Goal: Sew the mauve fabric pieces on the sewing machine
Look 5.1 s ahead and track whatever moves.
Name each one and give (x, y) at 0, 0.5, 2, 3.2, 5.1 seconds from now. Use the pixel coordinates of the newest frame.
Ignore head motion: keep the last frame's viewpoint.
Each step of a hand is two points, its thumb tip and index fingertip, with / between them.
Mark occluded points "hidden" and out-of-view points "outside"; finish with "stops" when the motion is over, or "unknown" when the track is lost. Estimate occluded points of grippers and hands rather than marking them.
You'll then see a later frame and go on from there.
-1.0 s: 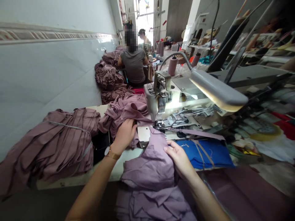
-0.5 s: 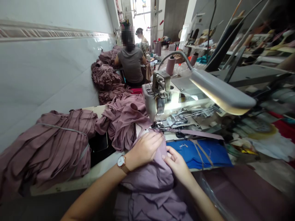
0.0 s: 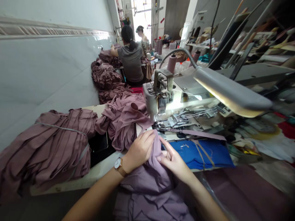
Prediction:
mauve fabric piece: (151, 169) (151, 168) (157, 166) (151, 169) (144, 135)
left hand: (151, 143)/(159, 134) (151, 143)/(161, 135) (148, 182)/(157, 178) (144, 177)/(143, 166) (145, 119)/(143, 107)
right hand: (157, 156)/(158, 137) (162, 161)/(162, 145) (179, 164)/(169, 163) (187, 210)/(183, 201) (164, 152)/(162, 150)

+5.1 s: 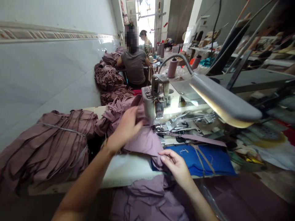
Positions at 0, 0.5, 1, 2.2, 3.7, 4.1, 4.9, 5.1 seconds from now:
mauve fabric piece: (142, 138) (143, 145) (137, 140) (131, 156) (144, 158) (143, 159) (148, 168) (149, 168)
left hand: (143, 122)/(141, 110) (131, 130)/(132, 130) (127, 116)/(128, 120) (114, 171)/(117, 160) (138, 160)/(138, 167) (145, 172)/(147, 177) (145, 164)/(140, 177) (144, 155)/(140, 167)
right hand: (161, 156)/(159, 154) (166, 171)/(165, 174) (163, 156)/(160, 152) (142, 160)/(139, 155) (160, 162)/(157, 157) (156, 167)/(147, 162) unknown

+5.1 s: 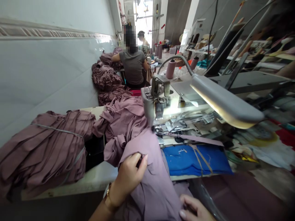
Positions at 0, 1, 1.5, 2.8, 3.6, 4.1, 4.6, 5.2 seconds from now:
mauve fabric piece: (148, 169) (143, 147) (138, 136) (132, 140) (131, 137) (120, 134) stops
mauve fabric piece: hidden hidden hidden hidden (146, 197) (155, 200) (153, 191) (155, 165)
left hand: (144, 156)/(140, 168) (141, 108)/(140, 108) unknown
right hand: (179, 208)/(182, 212) (166, 169)/(167, 170) (158, 157)/(157, 156) (159, 154)/(160, 156) (157, 144)/(153, 137) (163, 184)/(160, 184) (159, 170)/(159, 177) (164, 154)/(165, 140)

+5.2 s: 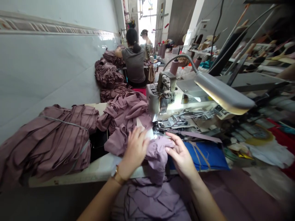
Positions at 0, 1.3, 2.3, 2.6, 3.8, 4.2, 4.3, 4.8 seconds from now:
mauve fabric piece: (157, 157) (147, 188) (150, 171) (152, 172) hidden (154, 169) (151, 165) (152, 155)
left hand: (145, 137)/(146, 130) (149, 149)/(152, 150) (150, 143)/(161, 137) (150, 140)/(160, 135) unknown
right hand: (166, 147)/(166, 135) (149, 172)/(148, 168) (161, 179)/(160, 174) (168, 175)/(171, 180) unknown

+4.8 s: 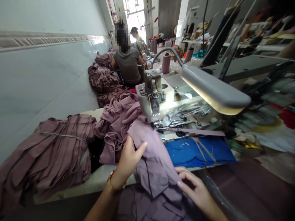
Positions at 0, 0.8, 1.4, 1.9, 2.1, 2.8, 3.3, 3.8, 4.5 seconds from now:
mauve fabric piece: (152, 160) (145, 143) (148, 151) (143, 140) (139, 132) (124, 127) (141, 156) (148, 171) (149, 165)
right hand: (177, 180)/(180, 186) (161, 148)/(161, 148) (177, 179)/(173, 182) (169, 157)/(166, 155) (165, 149)/(160, 144) (155, 149)/(151, 143) (148, 161)/(145, 157) (156, 152)/(155, 134) (163, 158)/(162, 152)

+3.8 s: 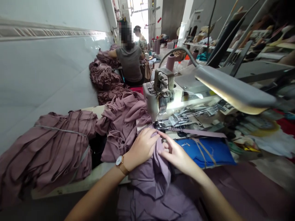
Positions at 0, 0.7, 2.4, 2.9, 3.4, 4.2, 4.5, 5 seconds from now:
mauve fabric piece: (150, 169) (151, 164) (158, 175) (150, 166) (156, 167) (147, 148) (145, 139) (143, 135)
left hand: (154, 142)/(161, 136) (148, 140)/(153, 133) (158, 160)/(160, 168) (142, 158)/(145, 157) (150, 153)/(145, 165) (144, 119)/(141, 118) unknown
right hand: (159, 151)/(157, 134) (165, 157)/(164, 151) unknown

